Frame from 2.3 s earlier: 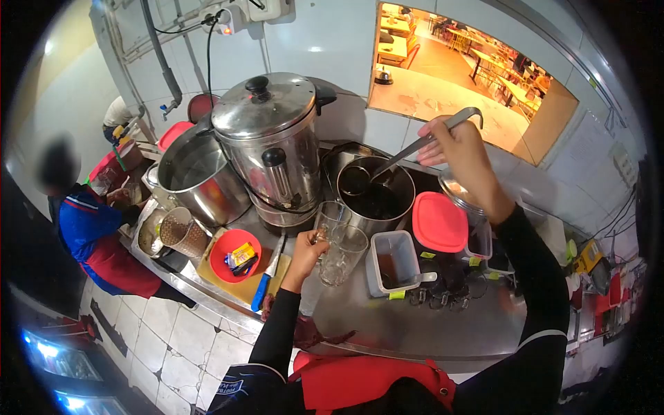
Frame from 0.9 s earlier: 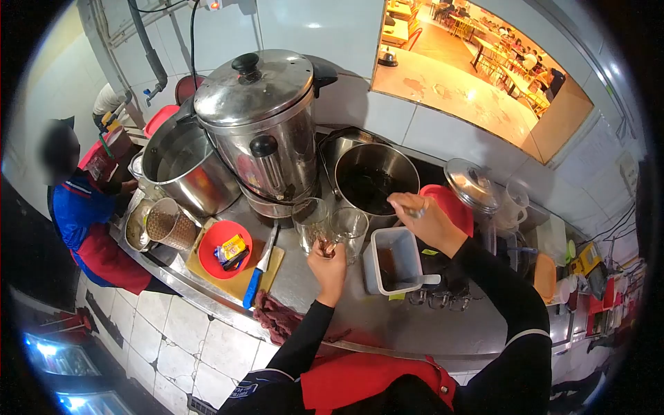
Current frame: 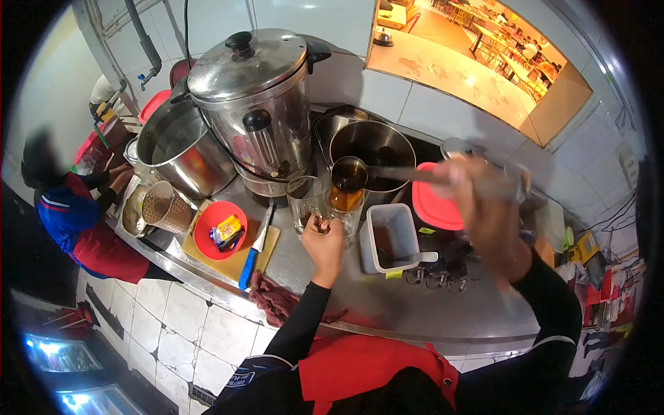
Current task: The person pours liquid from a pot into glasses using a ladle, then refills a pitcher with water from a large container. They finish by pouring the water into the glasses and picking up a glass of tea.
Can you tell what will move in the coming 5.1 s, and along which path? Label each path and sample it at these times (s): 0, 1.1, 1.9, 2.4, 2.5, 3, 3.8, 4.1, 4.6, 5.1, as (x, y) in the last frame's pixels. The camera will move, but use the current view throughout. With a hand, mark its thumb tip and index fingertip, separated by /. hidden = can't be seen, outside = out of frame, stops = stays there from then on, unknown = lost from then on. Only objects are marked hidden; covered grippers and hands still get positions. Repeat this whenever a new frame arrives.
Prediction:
long steel ladle: (410, 174) (402, 154) (420, 130) (514, 196) (526, 222) (500, 294) (399, 186) (319, 205) (317, 201) (344, 227)
clear glass mug: (306, 202) (292, 262) (312, 265) (316, 267) (317, 268) (319, 272) (363, 301) (392, 302) (431, 303) (450, 310)
clear glass mug: (345, 211) (319, 257) (343, 283) (344, 287) (344, 287) (343, 287) (390, 320) (412, 324) (442, 328) (471, 331)
left hand: (333, 220)/(328, 228) (318, 267)/(316, 271) (330, 296)/(323, 301) (333, 300)/(326, 305) (333, 301)/(327, 306) (335, 302)/(328, 309) (373, 331)/(365, 334) (390, 332)/(387, 331) (426, 333)/(422, 329) (455, 342)/(450, 338)
right hand: (455, 179)/(446, 174) (420, 168)/(417, 158) (453, 120)/(444, 125) (585, 208)/(568, 207) (589, 240)/(574, 235) (514, 347)/(522, 336) (434, 271)/(428, 261) (306, 272)/(308, 265) (308, 269)/(306, 258) (364, 336)/(360, 323)

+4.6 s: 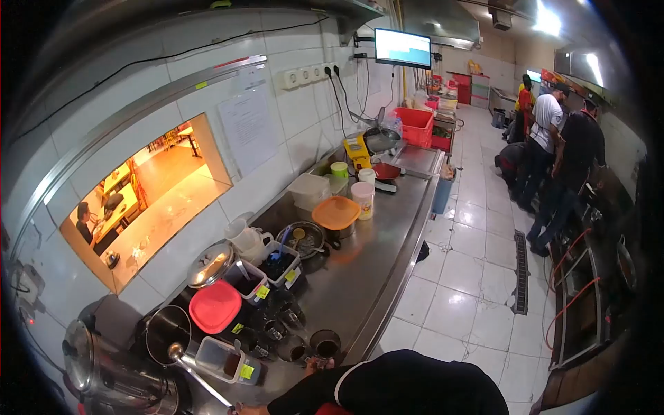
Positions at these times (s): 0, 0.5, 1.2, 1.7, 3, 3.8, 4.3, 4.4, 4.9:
clear glass mug: (294, 350) (309, 336) (314, 295) (306, 296) (308, 277) (307, 287) stops
clear glass mug: (325, 345) (343, 319) (345, 284) (321, 270) (322, 259) (312, 271) stops
translucent plastic pitcher: (240, 232) (240, 232) (240, 232) (240, 232) (240, 232) (241, 236) (217, 235) (208, 247) (230, 395)
left hand: (324, 360)/(318, 363) (350, 335)/(342, 339) (345, 299)/(341, 302) (321, 302)/(325, 305) (327, 284)/(326, 288) (229, 409)/(225, 403) (140, 386)/(147, 381) (146, 362)/(157, 352) (226, 401)/(229, 384)
right hand: outside (276, 414)/(262, 413) (344, 291)/(355, 270) (328, 271)/(326, 259) (327, 250)/(326, 239) (245, 230)/(249, 233) (228, 222)/(228, 229) (221, 233)/(221, 240) (232, 383)/(240, 391)

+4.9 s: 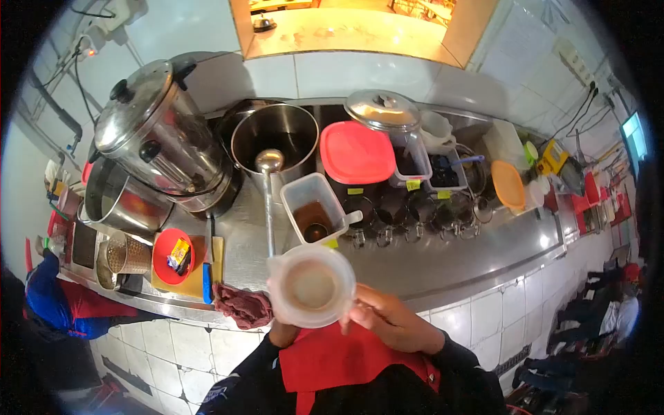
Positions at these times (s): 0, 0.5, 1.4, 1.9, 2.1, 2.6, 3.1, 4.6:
translucent plastic pitcher: (312, 285) (350, 283) (430, 126) (76, 217) (70, 192) (63, 134) (146, 4) (136, 128)
steel urn lid with black knob: (133, 104) (133, 104) (133, 104) (133, 104) (133, 104) (133, 104) (134, 106) (64, 272)
left hand: (294, 280)/(312, 258) (319, 288)/(325, 271) (201, 288)/(198, 277) (104, 346)/(97, 338) (83, 363)/(77, 355) (34, 299)/(29, 291) (107, 99)/(111, 79) (48, 283)/(47, 276)
right hand: (360, 306)/(347, 309) (393, 281)/(387, 294) (485, 120)/(473, 134) (66, 221)/(80, 226) (67, 204)/(73, 202) (35, 174)/(37, 169) outside (114, 132)/(126, 122)

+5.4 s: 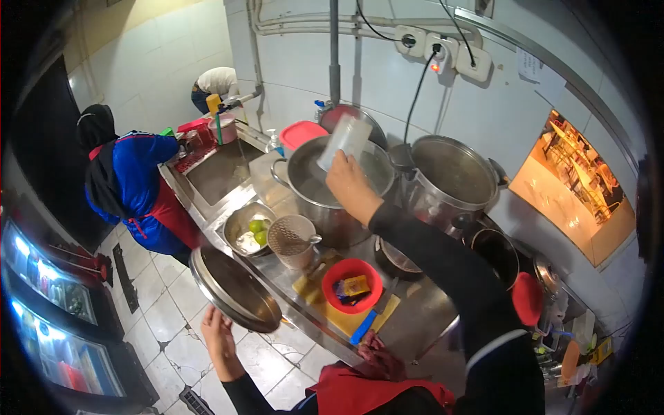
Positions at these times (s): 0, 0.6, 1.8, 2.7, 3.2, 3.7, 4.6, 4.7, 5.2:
translucent plastic pitcher: (344, 143) (327, 185) (470, 153) (452, 104) (335, 189) (358, 107) (476, 147) (468, 155) (447, 184)
steel urn lid with black knob: (234, 288) (214, 328) (233, 318) (237, 320) (248, 342) (231, 339) (251, 324) stops
left hand: (217, 307)/(217, 300) (201, 346)/(203, 338) (218, 348)/(219, 336) (224, 347)/(227, 335) (232, 364)/(233, 351) (221, 365)/(223, 354) (238, 350)/(244, 340) stops
right hand: (343, 180)/(346, 173) (337, 183)/(336, 184) (480, 141)/(483, 150) (445, 164)/(445, 158) (331, 192)/(337, 191) (379, 81)/(373, 91) (477, 168)/(482, 163) (470, 173)/(475, 168) (453, 179)/(462, 182)

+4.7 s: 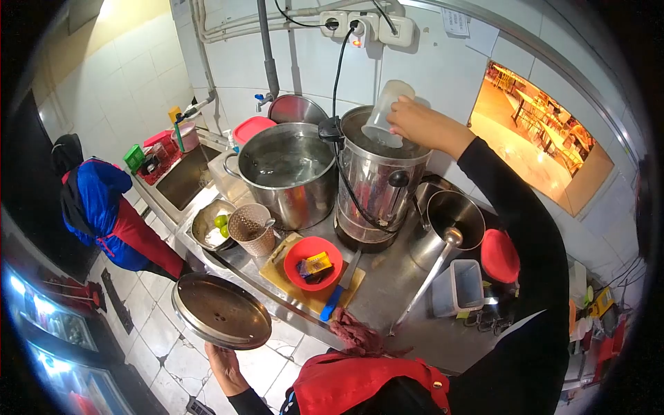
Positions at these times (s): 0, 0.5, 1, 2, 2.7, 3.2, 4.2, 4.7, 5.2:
translucent plastic pitcher: (388, 113) (376, 145) (385, 128) (382, 140) (379, 140) (380, 143) (470, 110) (559, 300) (534, 319)
steel urn lid with black knob: (221, 311) (221, 315) (219, 311) (219, 315) (226, 310) (229, 308) (271, 266) (317, 252) (342, 263)
left hand: (209, 335)/(214, 325) (208, 338)/(212, 329) (206, 335)/(210, 326) (207, 338)/(212, 330) (212, 333)/(215, 326) (215, 331)/(217, 321) (263, 305)/(257, 289) (305, 269)/(307, 265) (335, 283)/(330, 272)
right hand: (393, 129)/(399, 124) (380, 140)/(392, 141) (388, 116)/(398, 116) (385, 132)/(394, 131) (380, 129)/(390, 123) (379, 131)/(391, 137) (521, 95)/(518, 100) (584, 309)/(579, 310) (553, 323)/(545, 330)

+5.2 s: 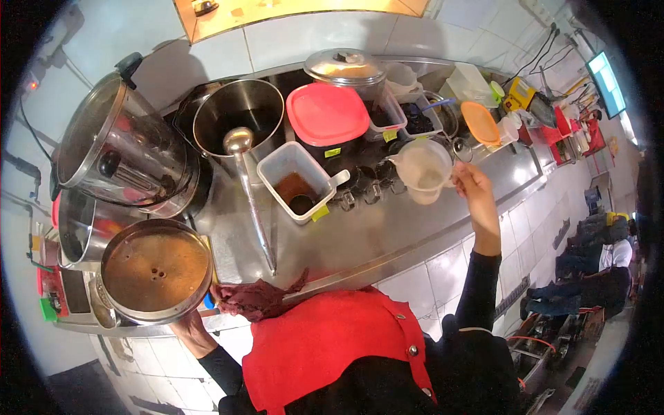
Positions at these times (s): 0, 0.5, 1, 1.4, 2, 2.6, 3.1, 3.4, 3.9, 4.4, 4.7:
translucent plastic pitcher: (423, 170) (404, 164) (410, 159) (409, 159) (407, 156) (422, 160) (421, 157) (421, 155) (423, 162) (451, 167) (453, 165)
steel urn lid with black knob: (156, 271) (155, 282) (155, 280) (154, 277) (153, 277) (154, 276) (161, 274) (160, 276) (167, 278) (269, 350) (313, 370)
left hand: (162, 297)/(158, 285) (160, 306)/(163, 292) (161, 304)/(161, 289) (162, 301)/(161, 289) (162, 299)/(158, 289) (160, 300)/(159, 286) (176, 300)/(167, 287) (164, 301)/(167, 287) (169, 304)/(172, 286) (287, 373)/(277, 361) (345, 391)/(329, 385)
right hand: (461, 164)/(454, 176) (429, 150)/(434, 167) (430, 143)/(438, 157) (427, 144)/(434, 156) (431, 141)/(435, 157) (434, 148)/(442, 157) (433, 144)/(443, 154) (432, 142)/(443, 152) (446, 146)/(446, 157) (468, 147)/(469, 155) (453, 150)/(464, 148)

